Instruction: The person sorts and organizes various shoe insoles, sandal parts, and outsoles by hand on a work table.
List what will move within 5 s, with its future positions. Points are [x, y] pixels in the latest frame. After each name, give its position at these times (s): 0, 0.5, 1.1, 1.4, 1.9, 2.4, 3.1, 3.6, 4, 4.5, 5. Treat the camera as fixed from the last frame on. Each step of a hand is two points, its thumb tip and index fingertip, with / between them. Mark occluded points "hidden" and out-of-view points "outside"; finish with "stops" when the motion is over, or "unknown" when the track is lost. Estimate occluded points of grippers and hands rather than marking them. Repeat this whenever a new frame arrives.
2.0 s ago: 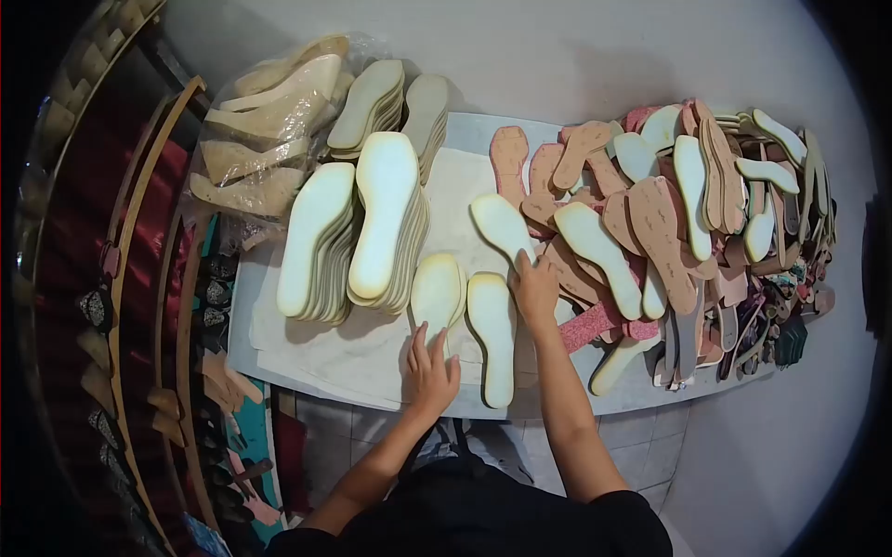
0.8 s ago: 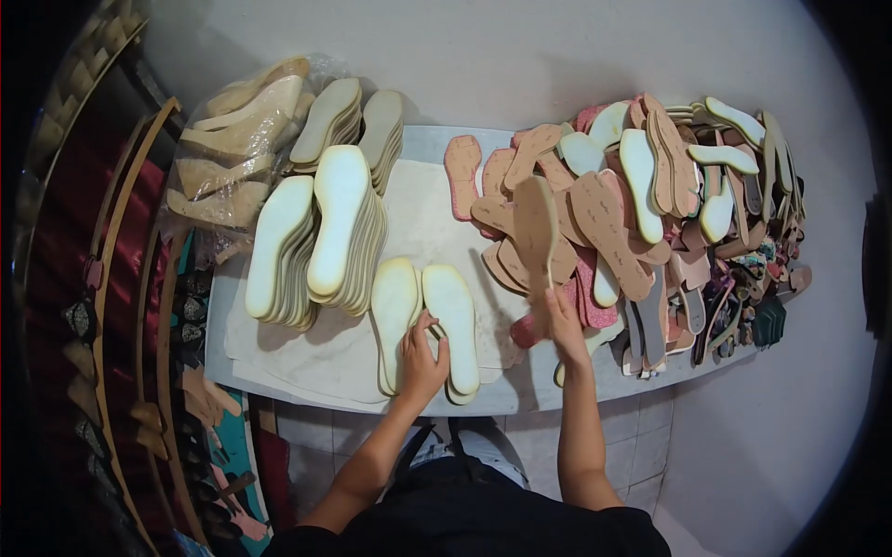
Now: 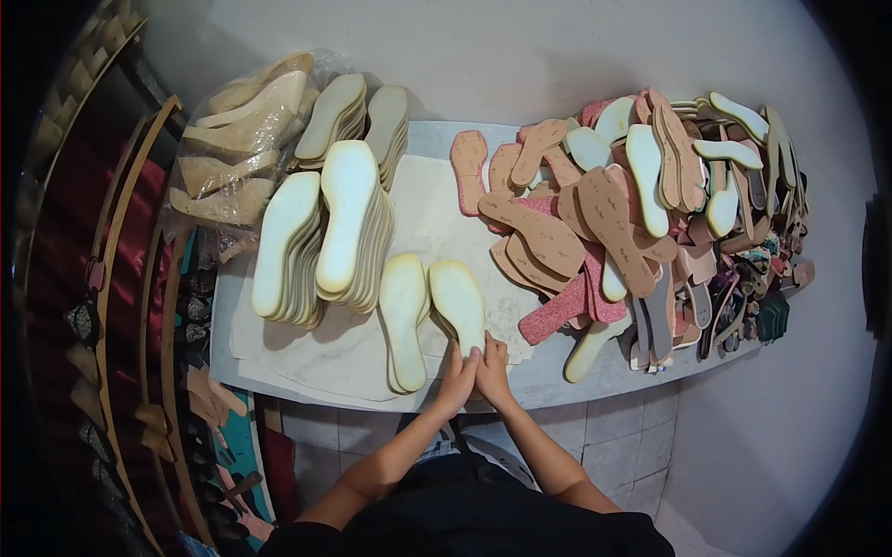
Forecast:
cream insole with tan backing: [460, 309] [505, 297] [505, 297] hidden hidden hidden hidden hidden hidden hidden hidden
cream insole with tan backing: [535, 233] [565, 235] [598, 271] [517, 299] [489, 306] [479, 314] [478, 316] hidden hidden hidden hidden
cream insole with tan backing: [534, 266] [534, 266] [534, 266] [534, 266] [534, 266] [534, 266] [592, 206] [483, 308] [472, 310] stops
grey insole with tan backing: hidden hidden hidden hidden hidden hidden [537, 269] [537, 269] [528, 263] [564, 230] [491, 290]
left hand: [474, 350]/[456, 335] [492, 331]/[467, 310] [524, 331]/[494, 294] [504, 348]/[471, 323] [454, 289]/[444, 285] [460, 290]/[440, 287] [468, 316]/[461, 302] [456, 321]/[446, 308] [468, 317]/[450, 300] [473, 325]/[458, 308] [472, 335]/[467, 315]
right hand: [474, 350]/[485, 330] [557, 275]/[561, 246] [610, 212]/[607, 191] [509, 224]/[505, 215] [494, 264]/[499, 242] [487, 275]/[490, 249] [593, 235]/[596, 206] [502, 304]/[502, 284] [537, 282]/[544, 257] [571, 236]/[568, 231] [504, 288]/[501, 278]

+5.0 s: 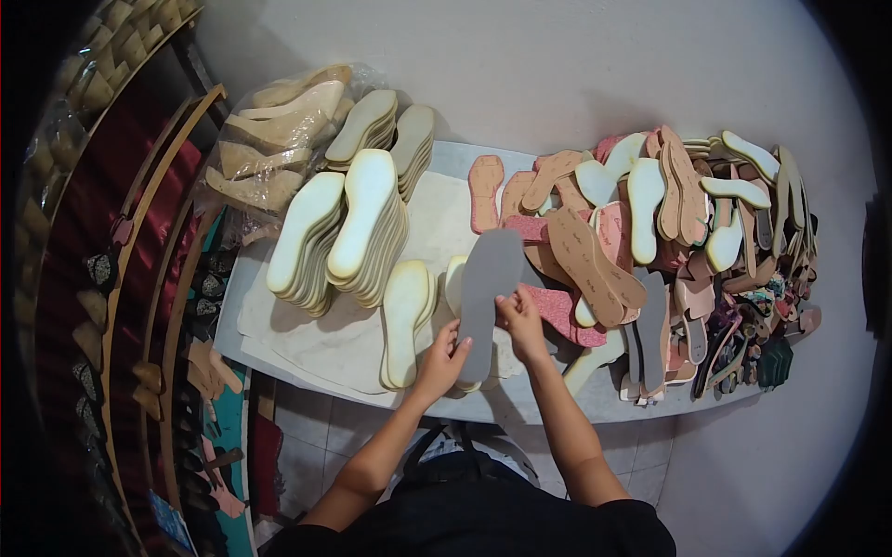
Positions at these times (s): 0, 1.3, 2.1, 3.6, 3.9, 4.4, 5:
grey insole with tan backing: [486, 299] [508, 206] stops
cream insole with tan backing: [585, 266] [473, 283] [463, 313] hidden hidden hidden hidden
yellow insole with tan backing: hidden [579, 270] [583, 269] [463, 310] [464, 310] [470, 309] [474, 293]
left hand: [462, 338]/[461, 320] [469, 325]/[478, 317] [458, 323]/[440, 293] [455, 285]/[434, 270] [459, 296]/[440, 275] [454, 303]/[455, 297] [507, 322]/[499, 297]
right hand: [497, 298]/[497, 289] [495, 336]/[500, 304] [568, 316]/[593, 297] [498, 287]/[507, 272] [487, 281]/[494, 266] [480, 301]/[496, 285] [546, 346]/[558, 325]

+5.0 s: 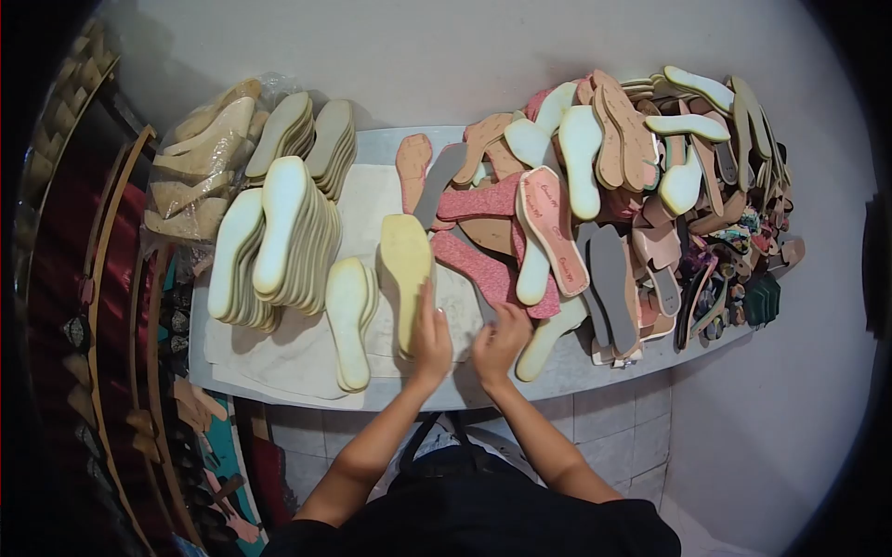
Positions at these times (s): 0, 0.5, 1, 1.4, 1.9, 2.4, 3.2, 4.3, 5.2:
cream insole with tan backing: [548, 338] [583, 332] [463, 304] [349, 308] [357, 300] [358, 301] [358, 301] hidden hidden
white foam insole: [581, 160] [581, 160] [581, 160] [581, 160] [581, 160] [581, 160] [443, 241] [354, 292] [356, 293]
left hand: [438, 308]/[428, 282] [533, 329]/[540, 320] [433, 332]/[438, 311] [318, 337]/[321, 327] [339, 325]/[345, 310] [356, 332]/[357, 304] [439, 293]/[426, 268] [344, 337]/[347, 321] [562, 221]/[558, 201]
right hand: [491, 325]/[499, 301] [597, 358]/[581, 327] [465, 369]/[479, 324] [342, 349]/[354, 323] [355, 351]/[372, 323] [463, 294]/[480, 278] [472, 315]/[462, 310] [349, 362]/[363, 355] [640, 172]/[654, 156]

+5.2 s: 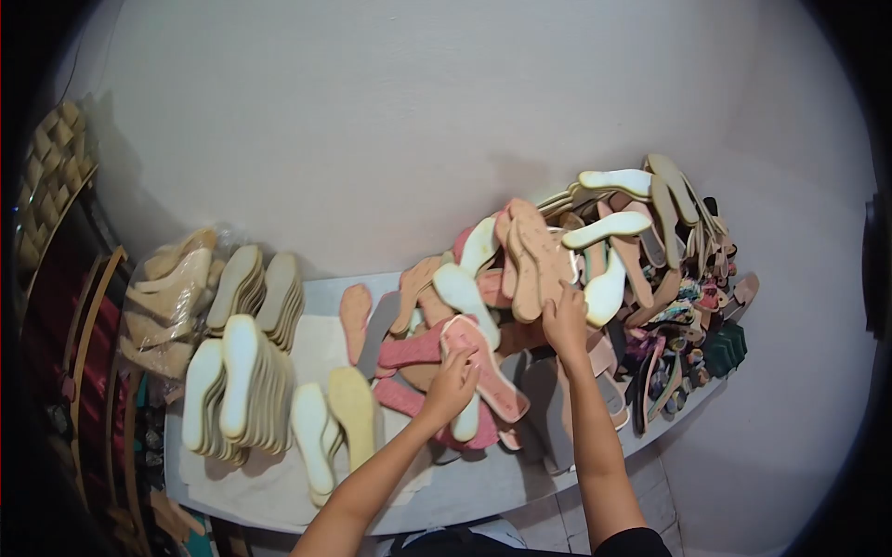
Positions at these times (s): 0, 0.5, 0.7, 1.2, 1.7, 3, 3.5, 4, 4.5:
bunch of tan-backed cream insoles: [532, 259] [532, 270] [526, 271] [466, 357] [391, 418] [317, 448] [321, 446] [316, 440] [317, 449]
left hand: [478, 367]/[474, 348] [527, 325]/[514, 309] [533, 354]/[524, 331] [473, 368]/[462, 357] [367, 429]/[361, 409] [300, 466]/[304, 456] [296, 428]/[302, 421] [297, 439]/[297, 428] [496, 384]/[496, 373]
right hand: [551, 302]/[565, 281] [567, 295]/[562, 282] [533, 325]/[539, 298] [496, 408]/[485, 384] [396, 457]/[395, 417] [318, 478]/[335, 453] [316, 432]/[342, 420] [307, 448]/[331, 434] [609, 318]/[616, 314]

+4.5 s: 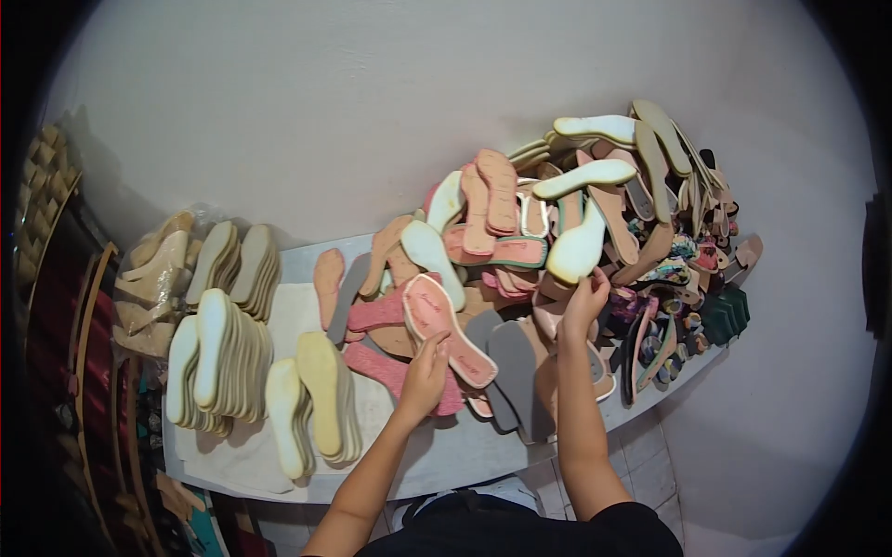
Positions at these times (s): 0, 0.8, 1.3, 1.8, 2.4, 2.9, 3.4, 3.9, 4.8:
white insole with yellowed edge: [578, 245] [530, 321] [536, 339] [486, 338] [343, 417] [284, 404] stops
cream insole with tan backing: hidden [601, 257] [608, 263] [565, 308] [388, 398] [311, 387] [301, 386] [306, 396] hidden
pale white insole: [426, 373] [426, 373] [426, 373] [426, 373] [426, 373] [426, 373] [426, 373] [413, 330] [316, 370]
pink sole with white rim: [447, 331] [407, 407] stops
left hand: [443, 348]/[447, 335] [538, 347]/[560, 313] [516, 356]/[514, 325] [487, 348]/[481, 335] [339, 428]/[335, 415] [275, 410]/[261, 396] [303, 435]/[261, 402] [302, 427]/[269, 397] [307, 403]/[299, 384]
right hand: [583, 275]/[593, 271] [572, 328]/[577, 311] [594, 300]/[616, 276] [570, 349]/[547, 349] [419, 427]/[411, 418] [333, 418]/[340, 398] [309, 428]/[327, 400] [405, 353]/[434, 327] [311, 389]/[332, 366]

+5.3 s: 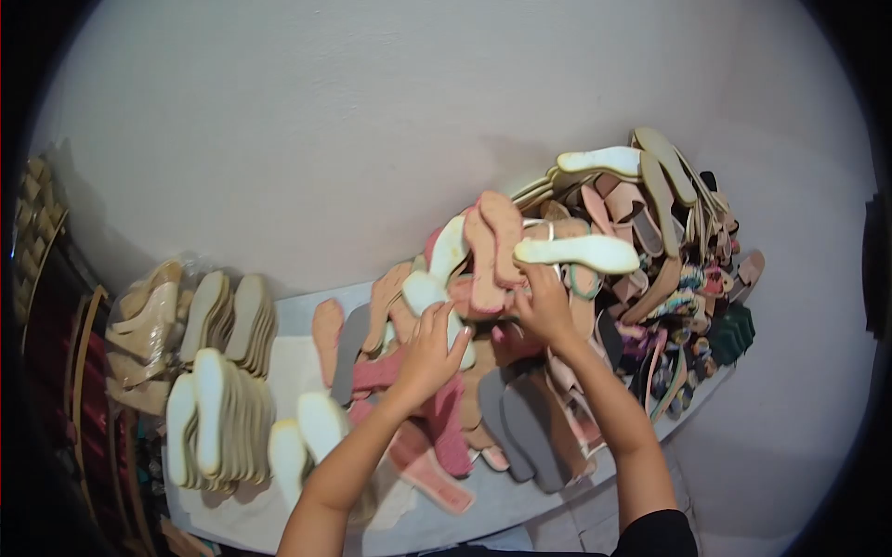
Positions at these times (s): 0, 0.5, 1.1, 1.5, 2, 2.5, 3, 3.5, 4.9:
bundle of cream insoles: [534, 192] [536, 193] [574, 160] [567, 140] [460, 390] [474, 465] [503, 436] [409, 470] [328, 452]
stack of pink-edged tan insoles: [493, 248] [489, 237] [497, 225] [492, 254] stops
left hand: [466, 334]/[449, 303] [520, 224]/[500, 203] [527, 213]/[507, 199] [527, 268]/[512, 258] [460, 410]/[458, 389] [450, 453]/[476, 457] [511, 448]/[503, 427] [421, 483]/[415, 461] [282, 419]/[286, 408]
right hand: [520, 291]/[520, 265] [529, 198]/[521, 191] [581, 154]/[579, 150] [588, 182]/[605, 164] [478, 443]/[478, 407] [520, 443]/[507, 427] [513, 472]/[501, 460] [415, 516]/[413, 498] [354, 400]/[355, 393]

